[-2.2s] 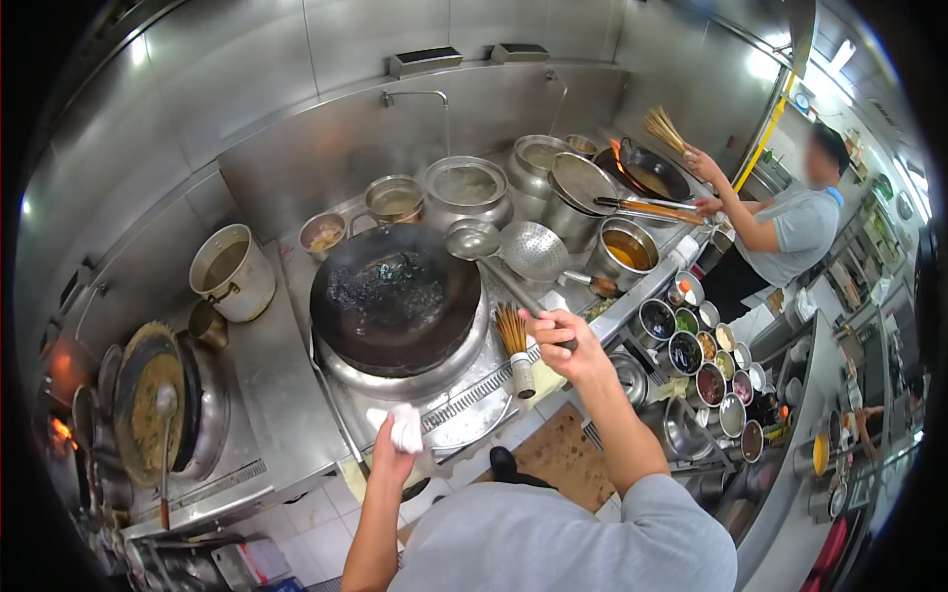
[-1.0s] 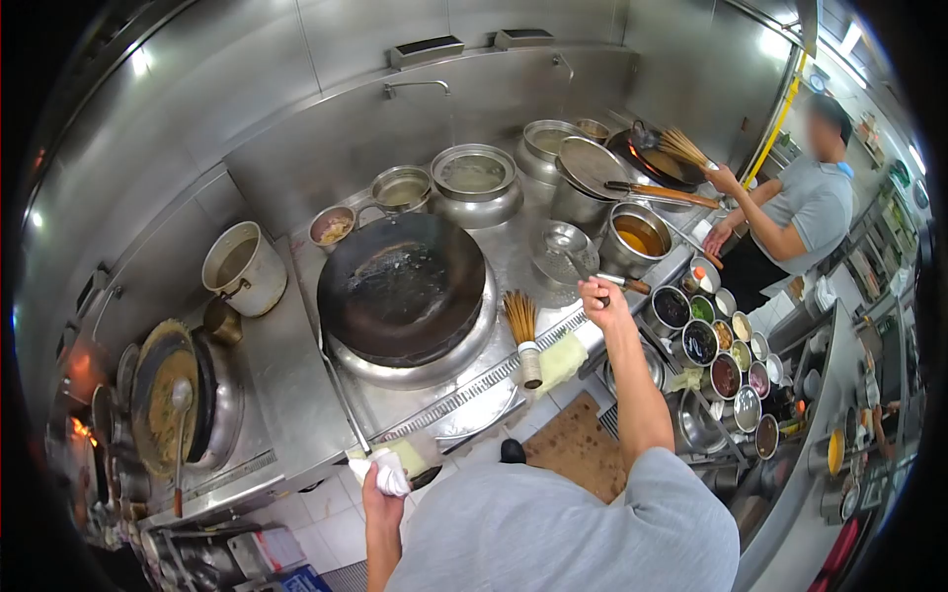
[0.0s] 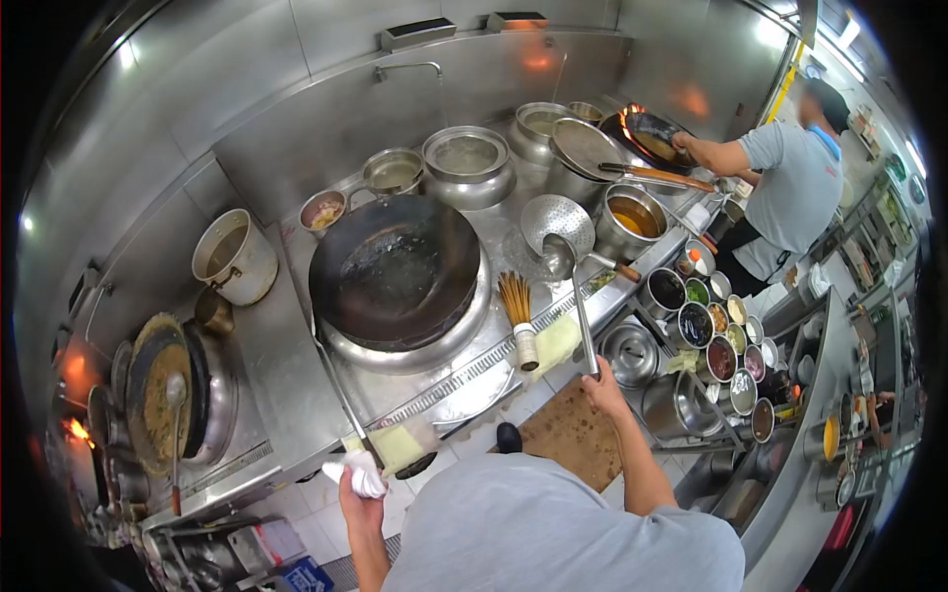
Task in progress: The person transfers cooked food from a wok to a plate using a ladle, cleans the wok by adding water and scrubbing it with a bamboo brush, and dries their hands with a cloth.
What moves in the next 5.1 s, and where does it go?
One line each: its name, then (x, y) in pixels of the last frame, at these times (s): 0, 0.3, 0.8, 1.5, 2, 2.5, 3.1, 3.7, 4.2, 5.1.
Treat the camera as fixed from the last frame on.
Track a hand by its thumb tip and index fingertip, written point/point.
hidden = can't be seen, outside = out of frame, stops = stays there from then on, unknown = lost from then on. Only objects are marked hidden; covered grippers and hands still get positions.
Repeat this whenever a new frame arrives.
long-handled steel ladle: (578, 300) (568, 293) (502, 196) (468, 167) (462, 214) (538, 295) stops
bamboo wok brush: (520, 320) (520, 320) (520, 320) (520, 320) (520, 320) (520, 320) (530, 314) (382, 279) (364, 238) (491, 300)
small white cloth: (360, 474) (370, 476) (358, 486) (399, 407) (403, 343) (372, 433) (392, 438) (394, 435) (391, 435) (383, 434)
left hand: (343, 463)/(355, 455) (354, 467)/(367, 459) (339, 478)/(349, 468) (369, 398)/(395, 383) (402, 329)/(403, 329) (360, 425)/(372, 415) (397, 448)/(381, 424) (407, 450)/(384, 426) (396, 425)/(372, 401) (373, 469)/(356, 448)
right hand: (584, 375)/(593, 353) (585, 376)/(592, 353) (519, 257)/(520, 245) (489, 172)/(484, 177) (501, 269)/(499, 260) (565, 366)/(569, 338) (539, 347)/(552, 319) (416, 273)/(422, 264) (406, 259)/(407, 235) (520, 328)/(537, 311)

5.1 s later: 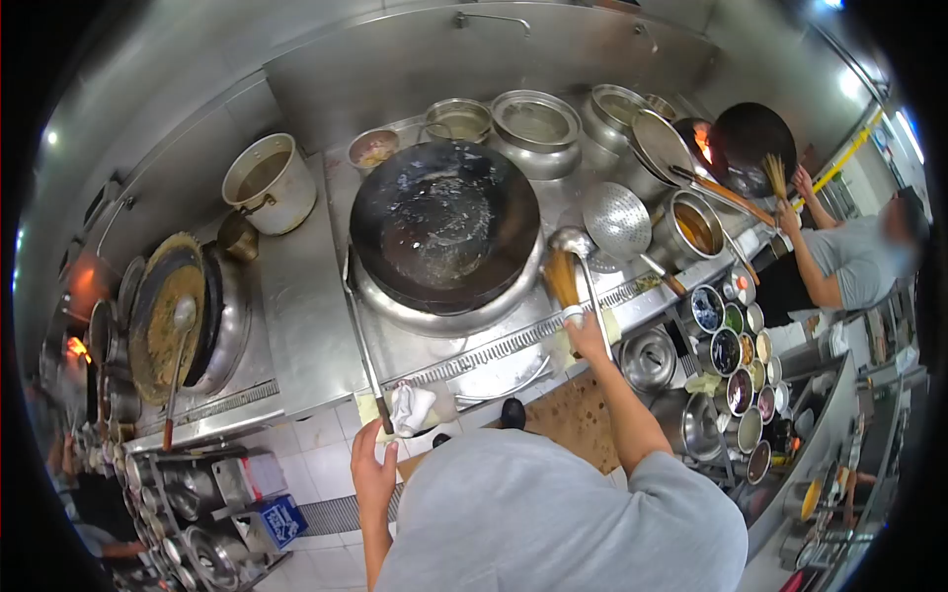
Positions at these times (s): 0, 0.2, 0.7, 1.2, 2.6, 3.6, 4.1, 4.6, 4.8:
bamboo wok brush: (566, 292) (593, 309) (593, 309) (593, 309) (593, 309) (561, 308) (553, 301) (509, 228) (423, 238)
left hand: (393, 443)/(379, 418) (420, 423)/(412, 395) (523, 375)/(535, 333) (512, 367)/(522, 338) (508, 356)/(506, 337) (470, 317)/(467, 309) (482, 314)/(479, 293) (375, 422)/(366, 406) (443, 350)/(439, 329)
right hand: (566, 317)/(586, 302) (554, 314)/(558, 286) (562, 359)/(555, 369) (541, 353)/(522, 357) (543, 360)/(508, 355) (552, 333)/(570, 319) (553, 313)/(556, 310) (541, 268)/(542, 227) (455, 256)/(452, 235)

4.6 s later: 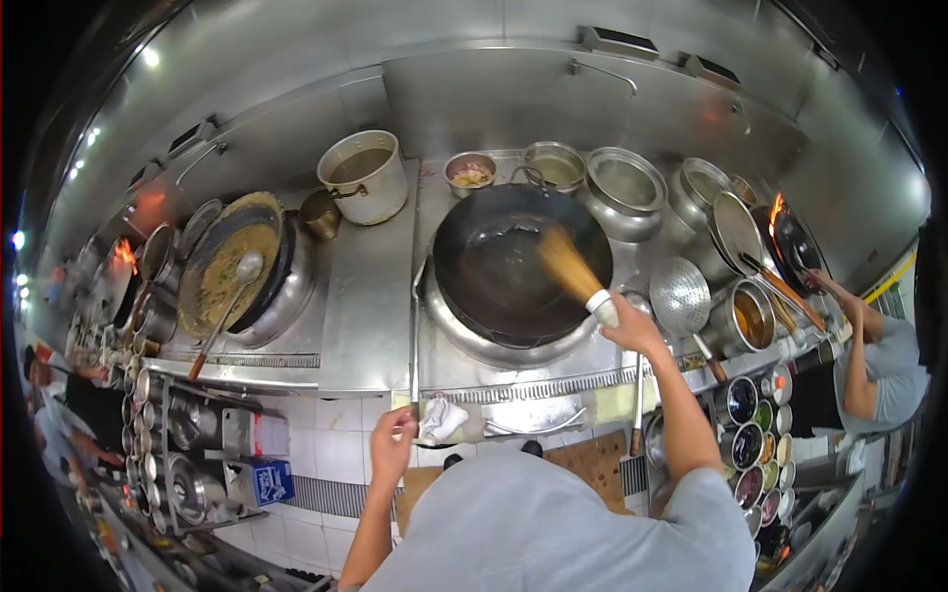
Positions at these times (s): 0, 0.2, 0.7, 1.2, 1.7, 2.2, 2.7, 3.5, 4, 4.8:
bamboo wok brush: (582, 281) (503, 270) (511, 243) (496, 258) (510, 270) (541, 294) (580, 251) (613, 274) (613, 296) (598, 354)
large black wok: (521, 265) (521, 265) (516, 262) (515, 266) (521, 265) (522, 266) (522, 266) (522, 266) (519, 266) (549, 241)
left hand: (410, 422)/(406, 405) (496, 375)/(498, 356) (513, 349)/(517, 340) (524, 350)/(526, 344) (523, 352)/(527, 341) (528, 362)/(529, 337) (404, 425)/(392, 397) (510, 395)/(512, 369) (534, 358)/(525, 360) (599, 303)/(583, 308)
right hand: (601, 325)/(611, 288) (527, 295)/(529, 274) (528, 267)/(535, 241) (510, 274)/(522, 264) (526, 288)/(536, 272) (556, 314)/(565, 290) (583, 274)/(594, 253) (624, 301)/(622, 267) (628, 334)/(639, 296) (622, 365)/(606, 341)

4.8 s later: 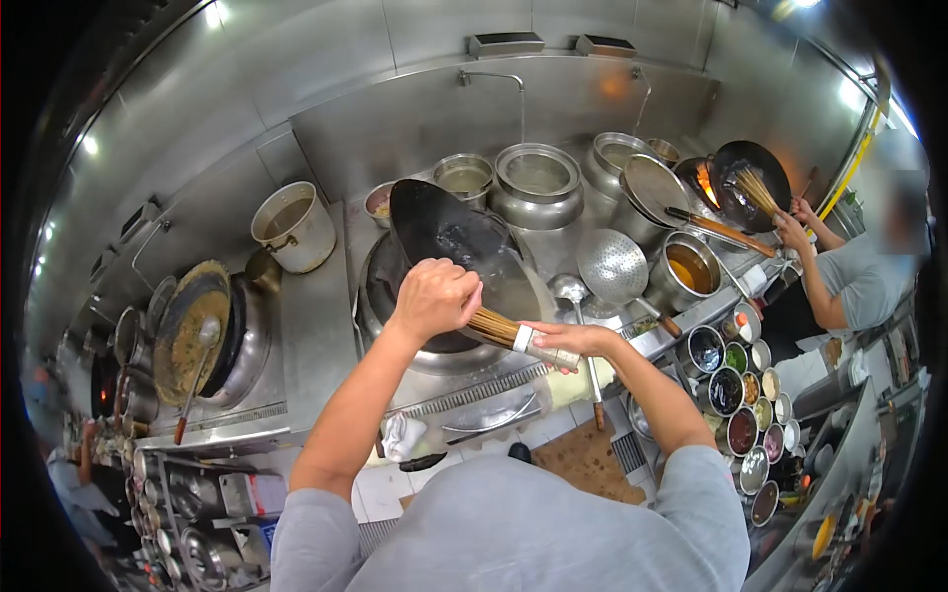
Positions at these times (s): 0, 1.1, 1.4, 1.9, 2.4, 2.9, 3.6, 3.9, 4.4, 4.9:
long-handled steel ladle: (581, 323) (585, 328) (583, 253) (555, 191) (555, 182) (492, 176) (404, 143) (374, 207) (512, 146) (560, 187)
bamboo wok brush: (512, 334) (556, 347) stops
large black wok: (452, 244) (441, 273) stops
left hand: (477, 282)/(462, 290) (475, 346)/(468, 340) (419, 390)/(414, 376) (395, 480)/(389, 473) (401, 341)/(404, 327) (485, 185)/(489, 187) (441, 267)/(440, 239) (405, 203)/(416, 218) (474, 292)/(466, 277) (469, 340)/(463, 341)
right hand: (535, 338)/(520, 321) (587, 396)/(594, 393) (574, 326)/(575, 334) (549, 204)/(550, 212) (571, 190)/(566, 194) (525, 265)/(508, 257) (443, 219)/(459, 219) (458, 272)/(466, 258) (515, 226)/(519, 221) (558, 200)/(561, 203)

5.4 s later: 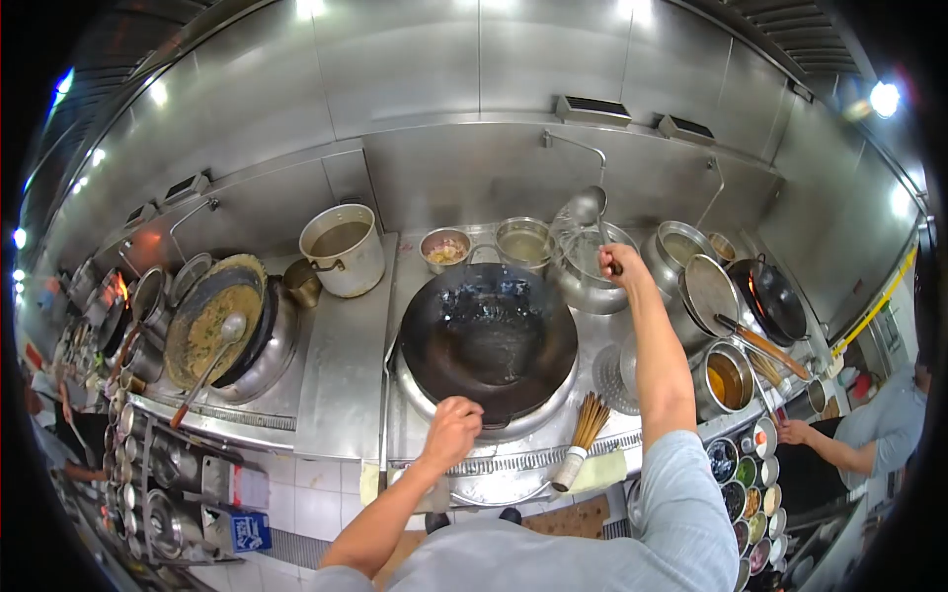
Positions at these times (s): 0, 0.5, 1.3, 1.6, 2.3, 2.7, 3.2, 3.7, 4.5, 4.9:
long-handled steel ladle: (601, 231) (609, 279) (617, 266) (608, 280) (586, 278) (619, 371) (553, 442) (626, 325) (609, 279) (626, 335)
left hand: (475, 426)/(477, 427) (415, 443)/(409, 451) (414, 454)/(412, 451) (419, 461)/(418, 458) (496, 433)/(499, 423) (492, 434)/(493, 411) (476, 428)/(477, 424) (497, 424)/(495, 421) (428, 448)/(424, 442) (499, 425)/(502, 405)
right hand: (601, 240)/(606, 246) (607, 285)/(607, 288) (609, 297)/(613, 296) (610, 284)/(614, 287) (603, 292)/(602, 298) (620, 450)/(620, 442) (574, 529)/(561, 511) (606, 439)/(614, 421) (616, 296)/(615, 301) (656, 389)/(642, 389)

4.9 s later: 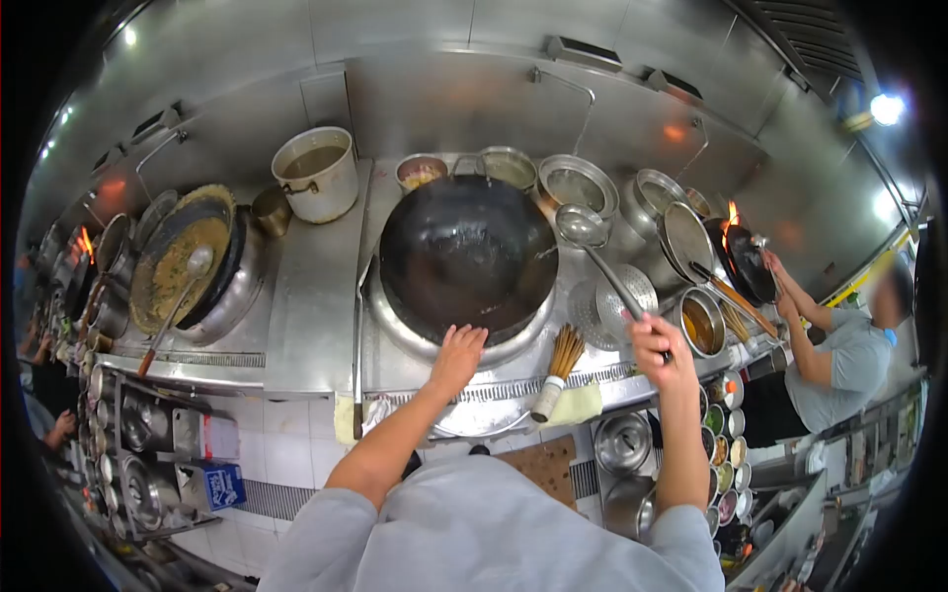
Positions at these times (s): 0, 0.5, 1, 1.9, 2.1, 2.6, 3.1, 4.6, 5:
long-handled steel ladle: (604, 269) (560, 371) (497, 346) (598, 289) (597, 339) (587, 356) stops
beige towel: hidden hidden hidden hidden hidden (415, 427) (415, 427) (487, 475) (483, 465)
left hand: (482, 348)/(484, 327) (457, 357)/(458, 351) (467, 351)/(466, 339) (482, 356)/(483, 347) (463, 380)/(470, 350) (417, 374)/(422, 356) (286, 445)/(279, 447) (493, 489)/(490, 486) (487, 479)/(498, 482)
right hand: (649, 312)/(635, 311) (604, 452)/(597, 436) (546, 431)/(534, 416) (577, 355)/(601, 335) (590, 413)/(605, 397) (599, 407)/(606, 392) (541, 568)/(534, 555) (512, 495)/(495, 479) (482, 507)/(487, 496)

